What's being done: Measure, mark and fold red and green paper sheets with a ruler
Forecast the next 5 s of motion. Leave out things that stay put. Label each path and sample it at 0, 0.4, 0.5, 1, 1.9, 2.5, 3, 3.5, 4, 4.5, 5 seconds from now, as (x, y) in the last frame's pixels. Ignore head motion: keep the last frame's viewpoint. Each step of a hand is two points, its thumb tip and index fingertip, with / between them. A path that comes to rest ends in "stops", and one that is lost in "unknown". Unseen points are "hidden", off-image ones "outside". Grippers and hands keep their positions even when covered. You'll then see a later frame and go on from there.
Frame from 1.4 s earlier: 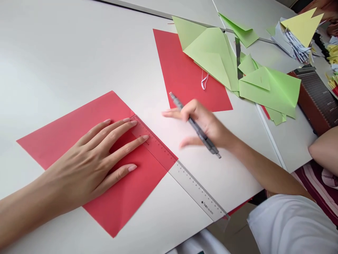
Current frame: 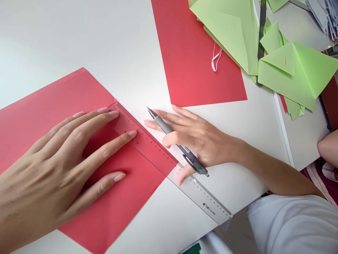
grey and black pen: (178, 143) (178, 142) (177, 141) (179, 144) (178, 104) (175, 106) (175, 107) (175, 107) (182, 101) (202, 82) (208, 87)
clear plastic ruler: hidden hidden hidden (173, 169) (171, 167) (171, 167) (171, 167) (171, 167) (171, 167) (171, 167) (172, 154)
red paper sheet: (82, 159) (82, 159) (82, 159) (82, 159) (82, 159) (82, 159) (82, 159) (82, 159) (82, 159) (82, 159) (58, 191)
right hand: (170, 184)/(165, 154) (171, 184)/(164, 153) (171, 183)/(164, 152) (171, 186)/(164, 154) (111, 99)/(127, 112) (114, 101)/(130, 117) (112, 101)/(130, 116) (111, 101)/(131, 117) (119, 65)/(113, 85) (207, 111)/(191, 79) (216, 200)/(206, 201)

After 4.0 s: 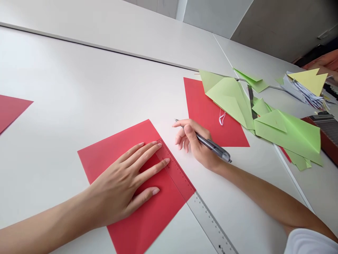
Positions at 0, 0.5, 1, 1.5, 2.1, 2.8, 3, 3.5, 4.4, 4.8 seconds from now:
grey and black pen: (205, 141) (218, 130) (222, 133) stops
clear plastic ruler: (192, 198) (192, 198) (191, 183) (173, 198) (168, 192) (164, 218) (164, 226) (162, 225) (164, 221) (164, 221)
red paper sheet: (136, 183) (136, 183) (122, 193) (141, 189) (141, 205) (138, 211) (140, 198) (130, 199) stops
left hand: (155, 188)/(170, 162) (152, 188)/(162, 161) (131, 186)/(132, 162) (139, 188)/(132, 173) (127, 213)/(119, 173) (135, 208)/(124, 181) (131, 214)/(127, 189) (130, 219)/(127, 181) (134, 215)/(129, 181) (133, 215)/(129, 180)
right hand: (184, 126)/(174, 130) (223, 150)/(212, 131) outside/(227, 240) outside outside/(179, 228) (161, 148)/(165, 127) (158, 149)/(159, 129) stops

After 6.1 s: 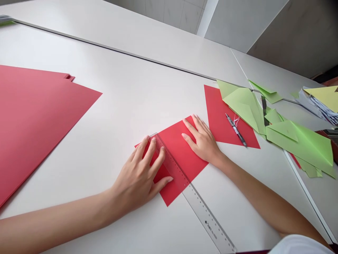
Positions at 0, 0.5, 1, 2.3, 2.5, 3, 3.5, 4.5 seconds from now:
red paper sheet: (173, 157) (183, 159) (184, 158) (179, 173) (179, 172) (177, 169) (180, 169) (178, 170)
left hand: (170, 177)/(164, 150) (177, 171)/(167, 149) (173, 170)/(165, 148) (173, 172)/(165, 153) (175, 174)/(166, 149) (175, 174)/(168, 147) (175, 172)/(174, 147) (175, 174)/(173, 149)
right hand: (184, 135)/(184, 121) (191, 126)/(191, 112) (194, 116)/(194, 118) (197, 157)/(176, 158) (196, 157)/(176, 158) (188, 173)/(177, 161) (190, 169)/(178, 159) (205, 164)/(185, 153)

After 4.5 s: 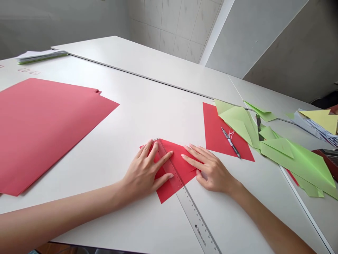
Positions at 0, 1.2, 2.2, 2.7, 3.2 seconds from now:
left hand: (172, 174)/(172, 152) (172, 176)/(164, 146) (170, 176)/(164, 146) (170, 175)/(169, 150) (170, 174)/(168, 150)
right hand: (200, 169)/(182, 156) (193, 165)/(179, 158) (194, 164)/(179, 160) (191, 168)/(178, 161) (189, 168)/(175, 163)

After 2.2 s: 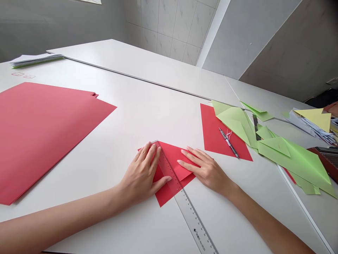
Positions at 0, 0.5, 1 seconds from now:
left hand: (169, 178)/(162, 148) (169, 178)/(168, 153) (169, 177)/(167, 152)

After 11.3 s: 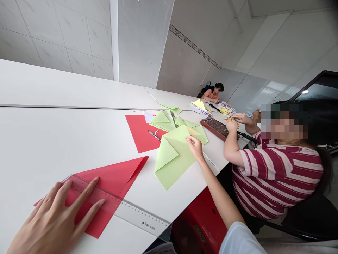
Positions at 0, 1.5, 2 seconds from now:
right hand: (184, 139)/(185, 136) (183, 141)/(181, 137) (172, 152)/(169, 155)

